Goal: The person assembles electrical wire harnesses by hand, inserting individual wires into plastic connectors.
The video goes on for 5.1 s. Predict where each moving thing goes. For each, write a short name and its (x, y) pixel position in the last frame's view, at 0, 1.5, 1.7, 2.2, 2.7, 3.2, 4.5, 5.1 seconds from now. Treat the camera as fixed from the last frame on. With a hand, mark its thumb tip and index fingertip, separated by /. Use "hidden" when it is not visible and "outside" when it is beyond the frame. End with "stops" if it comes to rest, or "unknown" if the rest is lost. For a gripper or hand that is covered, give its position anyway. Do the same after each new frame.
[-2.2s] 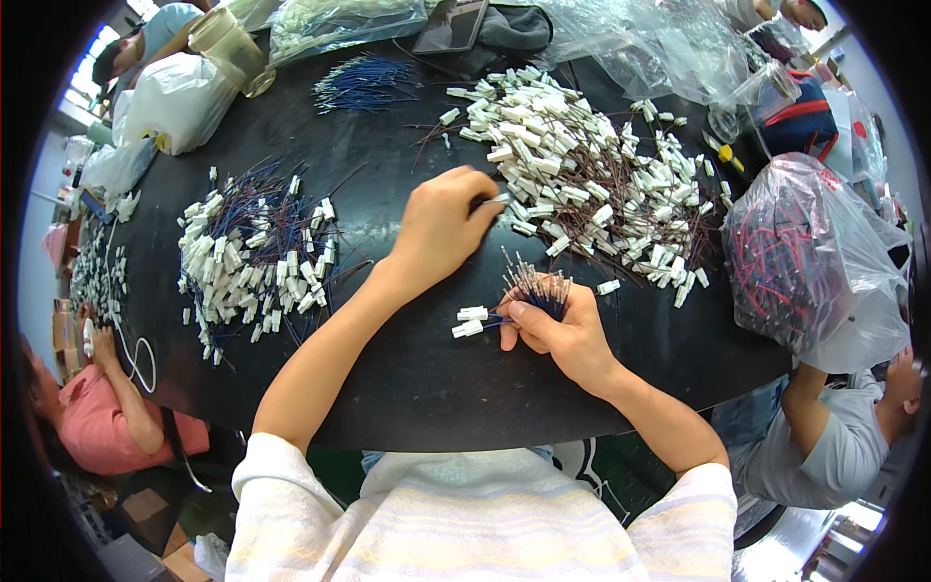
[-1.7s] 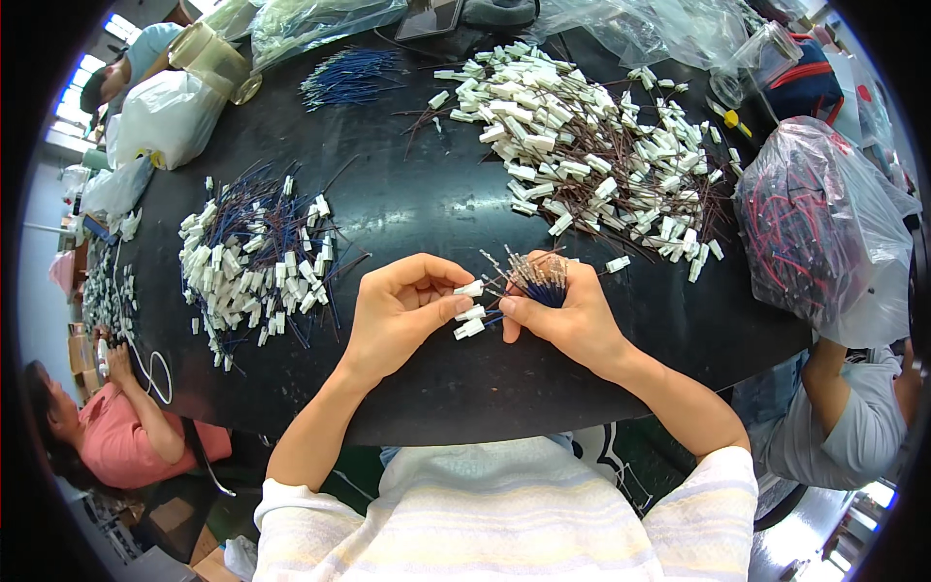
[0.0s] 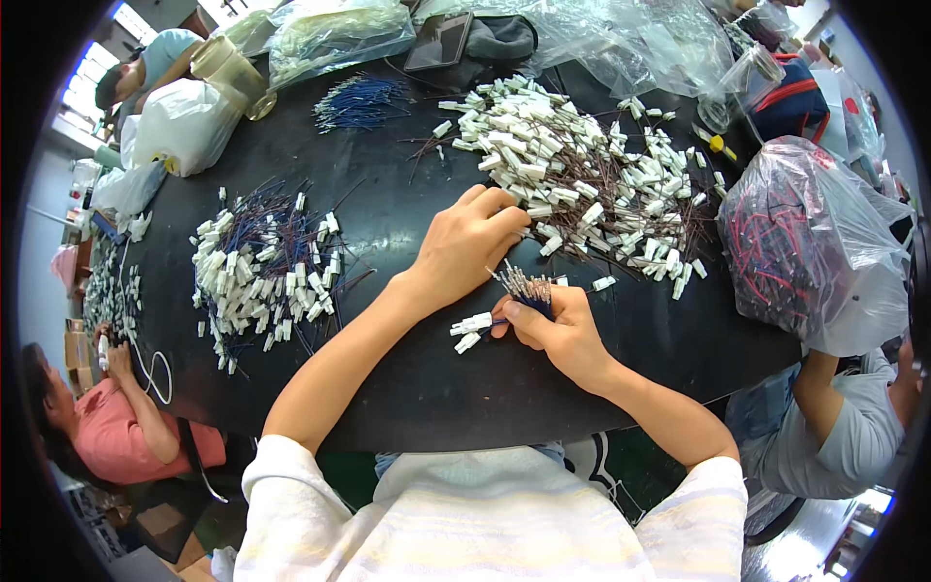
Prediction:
white connector with brown wire: (524, 231) (484, 314) (472, 312) (472, 310) hidden hidden hidden hidden
white connector with brown wire: hidden hidden hidden (447, 272) (443, 284) (448, 298) (454, 290) hidden
white connector with brown wire: hidden hidden hidden (485, 280) (528, 378) (528, 378) hidden (458, 304)
left hand: (511, 236)/(518, 222) (471, 309)/(480, 303) (471, 232)/(470, 216) (447, 280)/(445, 265) (435, 289)/(439, 277) (440, 304)/(444, 284) (519, 386)/(534, 365) (443, 282)/(445, 292)
right hand: (504, 307)/(500, 323) (500, 317)/(503, 317) (497, 316)/(499, 318) (501, 302)/(499, 313) (498, 316)/(493, 319) (499, 310)/(499, 310) (510, 300)/(506, 300) (495, 321)/(500, 320)

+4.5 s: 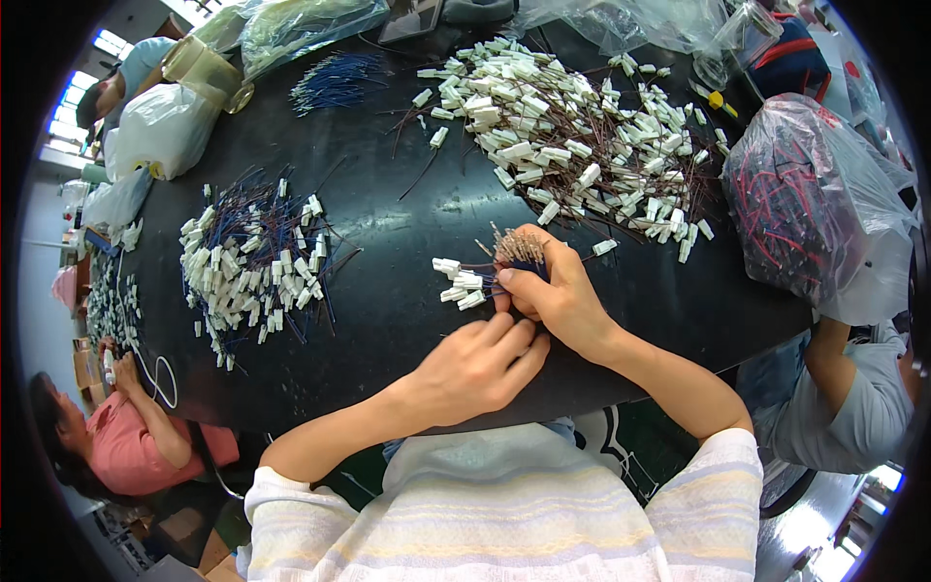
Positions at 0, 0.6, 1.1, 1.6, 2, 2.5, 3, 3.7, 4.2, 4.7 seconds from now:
bundle of blue wires: (521, 259) (522, 275) (524, 281) (514, 278) (518, 271) (516, 276) (516, 277) (522, 268) (522, 278) (511, 266)
white connector with brown wire: (438, 137) (438, 137) (438, 137) (438, 137) (432, 159) (448, 267) (448, 266) (454, 277) (464, 282) (451, 270)
white connector with brown wire: (422, 97) (422, 97) (422, 97) (422, 97) (422, 97) (422, 97) (422, 97) (422, 97) (422, 97) (424, 144)
left hand: (520, 363)/(534, 340) (433, 259)/(436, 269) (441, 265)/(444, 275) (447, 248)/(441, 236) (436, 170)/(435, 150) (438, 251)/(436, 262) (432, 248)/(437, 258) (441, 258)/(443, 272) (463, 269)/(456, 280) (419, 94)/(420, 83)
right hand: (504, 273)/(501, 273) (490, 296)/(496, 294) (494, 301)/(497, 301) (494, 304)/(493, 298) (497, 285)/(502, 284) (488, 297)/(490, 296) (489, 300)/(491, 298) (495, 291)/(497, 290) (493, 292)/(496, 292) (495, 278)/(488, 287)

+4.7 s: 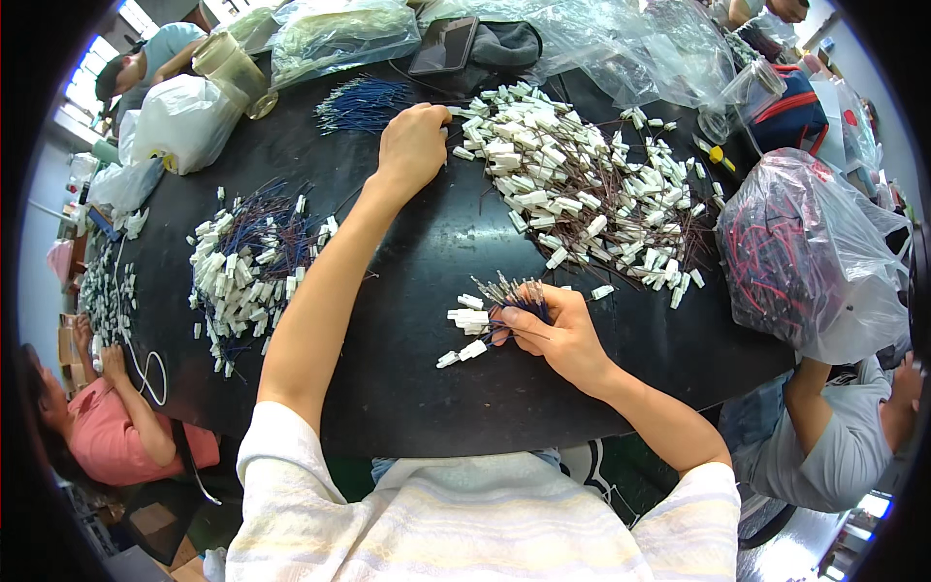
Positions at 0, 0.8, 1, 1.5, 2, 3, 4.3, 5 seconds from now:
bundle of blue wires: (521, 301) (524, 309) (526, 310) (528, 309) (540, 307) (541, 298) (536, 301) (539, 306)
white connector with brown wire: (449, 179) (448, 267) (440, 255) (465, 282) (488, 309) hidden hidden hidden
white connector with brown wire: hidden hidden hidden hidden hidden hidden (463, 190) (433, 258)
left hand: (443, 125)/(445, 115) (436, 272)/(443, 260) (427, 259)/(432, 249) (448, 289)/(453, 279) (464, 316)/(478, 307) (508, 318)/(504, 290) (461, 217)/(472, 203) (468, 330)/(475, 314)

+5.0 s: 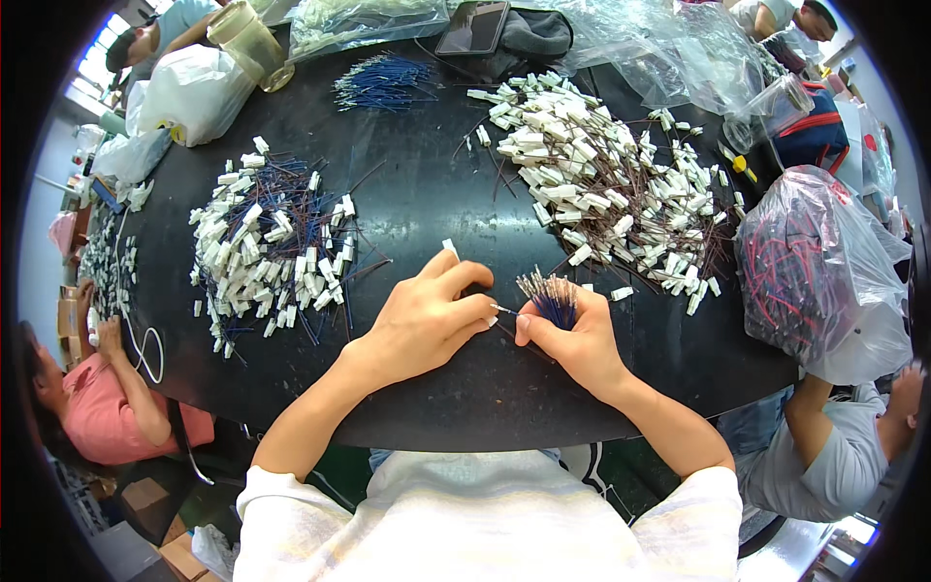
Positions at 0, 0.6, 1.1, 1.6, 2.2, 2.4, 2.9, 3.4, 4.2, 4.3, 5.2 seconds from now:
bundle of blue wires: (554, 304) (544, 316) (538, 321) (537, 314) (537, 314) (541, 309) (541, 311) (537, 304) stops
white connector with brown wire: (492, 308) (473, 308) (491, 330) (484, 332) (486, 328) (487, 326) (488, 322) (484, 317) (483, 314) (482, 318) hidden
white connector with brown wire: (449, 247) (427, 264) (409, 279) (409, 279) (465, 301) (473, 307) (493, 310) (503, 287) stops
white connector with brown wire: (483, 135) (483, 135) (483, 135) (483, 135) (483, 135) (483, 135) (483, 135) (483, 135) (470, 292) (470, 297) (484, 316)
left hand: (479, 324)/(488, 308) (469, 315)/(471, 300) (489, 335)/(488, 321) (416, 286)/(419, 268) (460, 306)/(465, 291) (466, 313)/(476, 298) (475, 328)/(486, 312) (464, 152)/(484, 133) (462, 288)/(475, 282) (463, 293)/(476, 285) (471, 233)/(467, 229)
right hand: (522, 318)/(524, 319) (516, 329)/(524, 334) (511, 335)/(516, 335) (517, 322)/(515, 325) (513, 325)/(519, 323) (516, 320)/(523, 318) (515, 330)/(522, 324) (513, 319)/(510, 317) stops

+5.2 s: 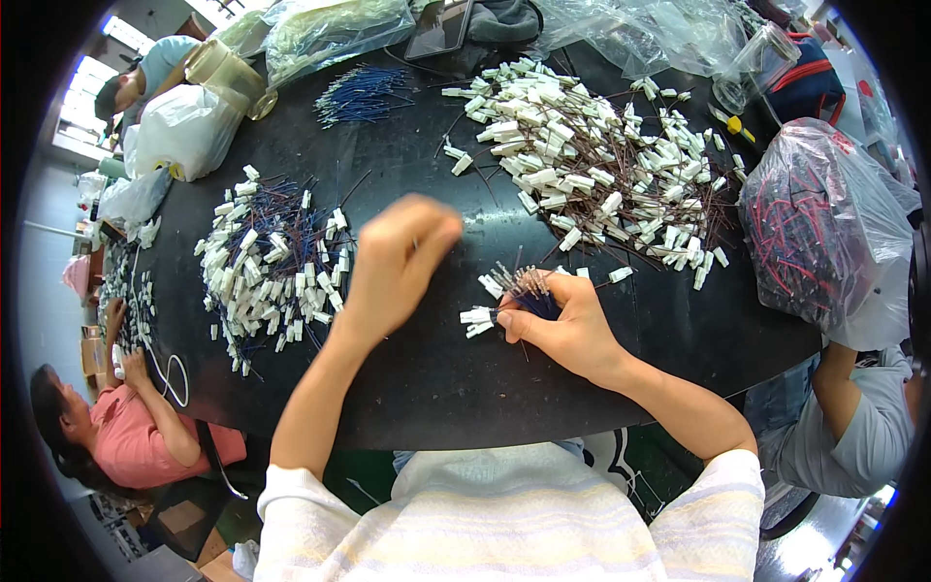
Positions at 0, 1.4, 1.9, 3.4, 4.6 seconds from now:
white connector with brown wire: (461, 164) (488, 308) (478, 322) hidden hidden
white connector with brown wire: (454, 151) (454, 151) (454, 151) (472, 311) (476, 319)
white connector with brown wire: hidden (531, 231) (531, 231) (531, 231) (461, 258)
left hand: (453, 232)/(450, 229) (468, 314)/(479, 301) (441, 281)/(447, 252) (463, 317)/(465, 307) (468, 266)/(463, 252)

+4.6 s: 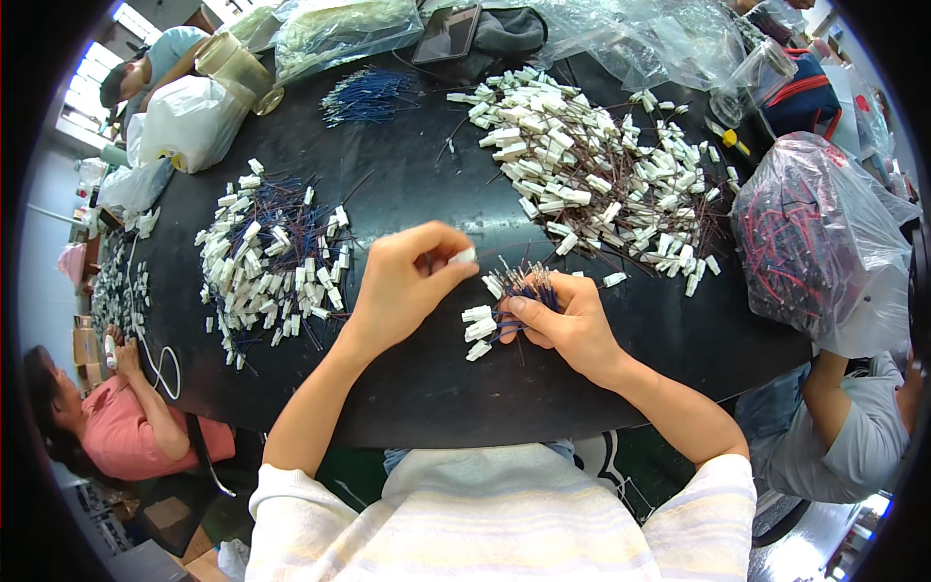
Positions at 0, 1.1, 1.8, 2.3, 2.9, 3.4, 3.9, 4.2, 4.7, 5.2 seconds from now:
white connector with brown wire: (463, 258) (466, 302) (486, 314) (468, 312) hidden hidden hidden hidden hidden hidden
white connector with brown wire: hidden hidden hidden hidden (463, 286) (469, 295) (483, 305) hidden hidden hidden
white connector with brown wire: hidden hidden hidden hidden hidden hidden hidden (473, 125) (453, 269) (466, 297)
left hand: (469, 266)/(464, 252) (461, 306)/(456, 299) (468, 324)/(473, 313) (477, 149)/(476, 133) (457, 298)/(458, 280) (461, 304)/(462, 286) (472, 310)/(477, 296) (468, 131)/(474, 117) (454, 277)/(456, 263) (461, 303)/(467, 286)
right hand: (513, 303)/(504, 309) (502, 323)/(499, 319) (504, 311)/(504, 311) (507, 306)/(495, 312) (509, 318)/(511, 317) (510, 316)/(507, 309) (504, 316)/(503, 314) (503, 312)/(498, 313) (508, 313)/(510, 311) (507, 320)/(510, 320)

